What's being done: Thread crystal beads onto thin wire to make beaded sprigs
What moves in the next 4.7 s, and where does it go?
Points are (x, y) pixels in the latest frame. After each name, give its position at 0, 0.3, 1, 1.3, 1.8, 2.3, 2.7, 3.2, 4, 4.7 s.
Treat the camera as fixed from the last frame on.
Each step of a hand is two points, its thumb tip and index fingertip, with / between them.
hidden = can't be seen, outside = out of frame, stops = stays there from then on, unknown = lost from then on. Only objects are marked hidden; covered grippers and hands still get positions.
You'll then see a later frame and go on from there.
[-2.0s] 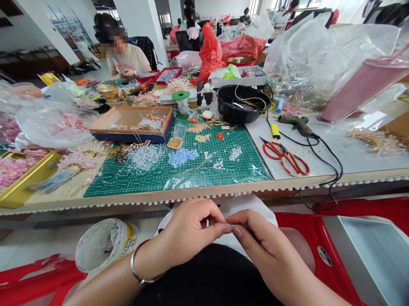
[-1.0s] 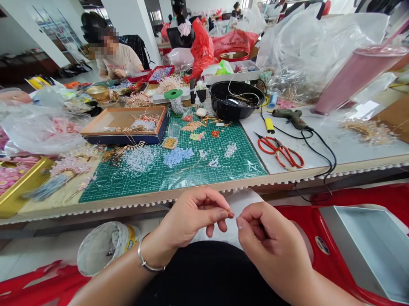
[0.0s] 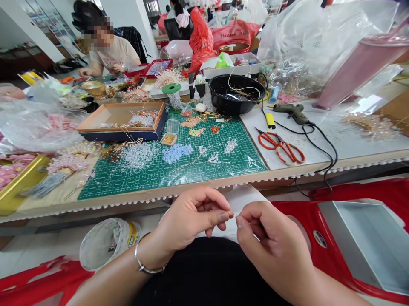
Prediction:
thin wire sprig with crystal beads: (235, 217) (234, 212) (249, 211) (255, 211) (267, 210) (248, 221) (242, 220) (239, 222) (242, 234) (245, 246)
small clear crystal bead: hidden hidden hidden hidden (260, 205) (243, 216) (240, 219) hidden hidden hidden
left hand: (233, 215)/(228, 211) (236, 212)/(233, 209) (240, 148)/(239, 154) (247, 146)/(245, 152) (263, 206)/(258, 203) (246, 216)/(240, 213) (243, 221)/(239, 217) (241, 223)/(232, 223) (169, 194)/(170, 189) (241, 247)/(236, 252)
right hand: (243, 219)/(245, 231) (239, 216)/(236, 225) (273, 206)/(272, 210) (275, 208)/(276, 213) (276, 214)/(278, 226) (255, 223)/(255, 236) (249, 223)/(246, 232) (238, 227)/(232, 224) (278, 233)/(279, 239) (256, 248)/(255, 256)

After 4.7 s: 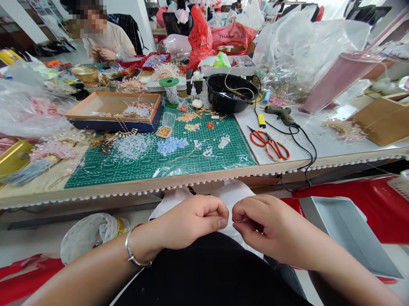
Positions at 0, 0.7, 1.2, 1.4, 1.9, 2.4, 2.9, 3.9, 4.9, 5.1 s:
thin wire sprig with crystal beads: (234, 222) (230, 219) (229, 216) (229, 203) (201, 205) (192, 188) (199, 206) (213, 186) (215, 204) (230, 207)
left hand: (231, 222)/(226, 227) (225, 219)/(219, 225) (230, 213)/(232, 223) (215, 204)/(218, 212) (197, 205)/(197, 216) (159, 164)/(160, 175) (151, 156)/(157, 158) (162, 152)/(165, 154) (217, 206)/(218, 204) (217, 207)/(215, 202)
right hand: (244, 224)/(242, 230) (247, 216)/(243, 223) (237, 215)/(233, 222) (248, 205)/(246, 212) (245, 207)/(240, 190) (204, 192)/(204, 199) (205, 205)/(206, 214) (219, 189)/(217, 195) (226, 208)/(217, 204) (236, 210)/(232, 204)

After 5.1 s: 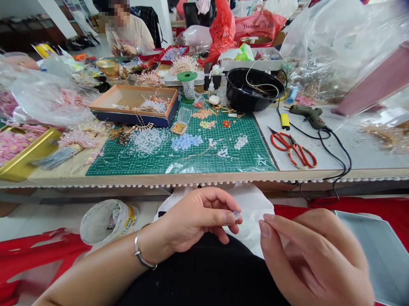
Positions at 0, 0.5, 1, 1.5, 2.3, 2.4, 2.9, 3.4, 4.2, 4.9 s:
thin wire sprig with crystal beads: (257, 221) (240, 217) (237, 216) (230, 216) (229, 218) (226, 212) (215, 203) (233, 214) (226, 218) (219, 211)
pale blue crystal bead: (237, 214) (232, 211) (230, 210) (228, 214) hidden hidden hidden hidden hidden hidden
small clear crystal bead: hidden hidden hidden hidden hidden hidden (184, 164) (223, 204) (219, 208) (217, 210)
left hand: (241, 219)/(237, 212) (233, 215)/(234, 209) (233, 214)/(233, 207) (232, 216)/(229, 211) (164, 152)/(169, 152) (165, 152)/(170, 153) (181, 163)/(182, 163) (226, 203)/(222, 201) (222, 210)/(219, 205) (216, 210)/(219, 210)
right hand: (263, 225)/(262, 219) (251, 224)/(243, 224) (243, 224)/(239, 222) (235, 222)/(227, 209) (215, 205)/(209, 207) (215, 205)/(211, 209) (222, 205)/(225, 215) (244, 216)/(246, 232) (236, 218)/(238, 232) (224, 213)/(219, 216)

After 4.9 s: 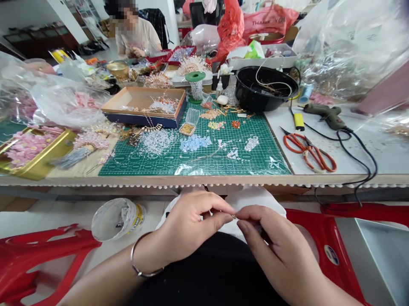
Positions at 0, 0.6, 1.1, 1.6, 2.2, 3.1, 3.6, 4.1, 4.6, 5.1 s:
thin wire sprig with crystal beads: (236, 218) (235, 229) (237, 221) (239, 230) (235, 231) (238, 227) (238, 228) (241, 236) (241, 238) (240, 231)
left hand: (233, 217)/(235, 217) (171, 156)/(175, 155) (199, 178)/(202, 179) (231, 219)/(222, 209) (227, 225)/(229, 221) (180, 156)/(182, 158) (216, 193)/(216, 194) (233, 223)/(228, 215) (231, 226)/(228, 218) (232, 221)/(227, 215)
right hand: (242, 221)/(236, 223) (239, 218)/(234, 227) (244, 219)/(246, 233) (249, 227)/(251, 242) (245, 232)/(248, 247) (242, 221)/(238, 228) (246, 223)/(248, 238) (250, 231)/(253, 249) (251, 233)/(254, 251) (251, 228)/(254, 246)

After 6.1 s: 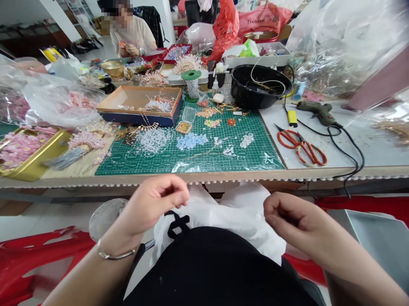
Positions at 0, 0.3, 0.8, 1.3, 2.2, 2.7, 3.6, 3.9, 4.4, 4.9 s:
thin wire sprig with crystal beads: hidden hidden (252, 230) (215, 155) (221, 156) (228, 172) (241, 192) (257, 203) (270, 192) (280, 183)
left hand: (190, 195)/(187, 203) (194, 195)/(196, 187) (251, 228)/(243, 233) (218, 163)/(226, 172) (226, 168)/(241, 175) (231, 176)/(239, 187) (235, 204)/(239, 214) (248, 214)/(252, 202) (283, 207)/(277, 212) (261, 141)/(258, 147)
right hand: (268, 219)/(270, 225) (274, 227)/(270, 234) (263, 229)/(261, 230) (225, 220)/(223, 229) (226, 188)/(224, 194) (252, 189)/(246, 194) (276, 180)/(270, 184) (274, 197)/(277, 211) (281, 197)/(267, 186) (290, 184)/(292, 196)

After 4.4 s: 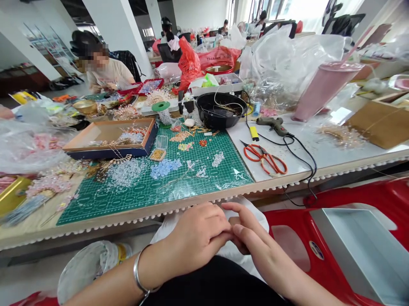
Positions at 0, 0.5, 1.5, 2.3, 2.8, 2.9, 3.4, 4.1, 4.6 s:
thin wire sprig with crystal beads: (226, 219) (237, 206) (243, 215) (232, 218) (246, 214) (247, 213) (252, 207) (217, 233) (204, 233)
small clear crystal bead: hidden hidden (233, 205) (231, 217) hidden hidden hidden hidden hidden
small clear crystal bead: hidden hidden hidden hidden hidden hidden hidden (211, 226) (202, 232)
left hand: (234, 235)/(233, 239) (222, 164)/(221, 169) (235, 207)/(232, 202) (228, 220)/(236, 214) (217, 171)/(220, 171) (213, 163)/(215, 164) (223, 161)/(226, 164) (213, 229)/(210, 222) (203, 236)/(204, 228)
right hand: (236, 223)/(225, 211) (245, 206)/(248, 218) (249, 218)/(262, 234) (237, 219)/(242, 233) (250, 214)/(248, 218) (251, 214)/(249, 218) (256, 208)/(258, 215) (225, 234)/(227, 249) (210, 235)/(208, 245)

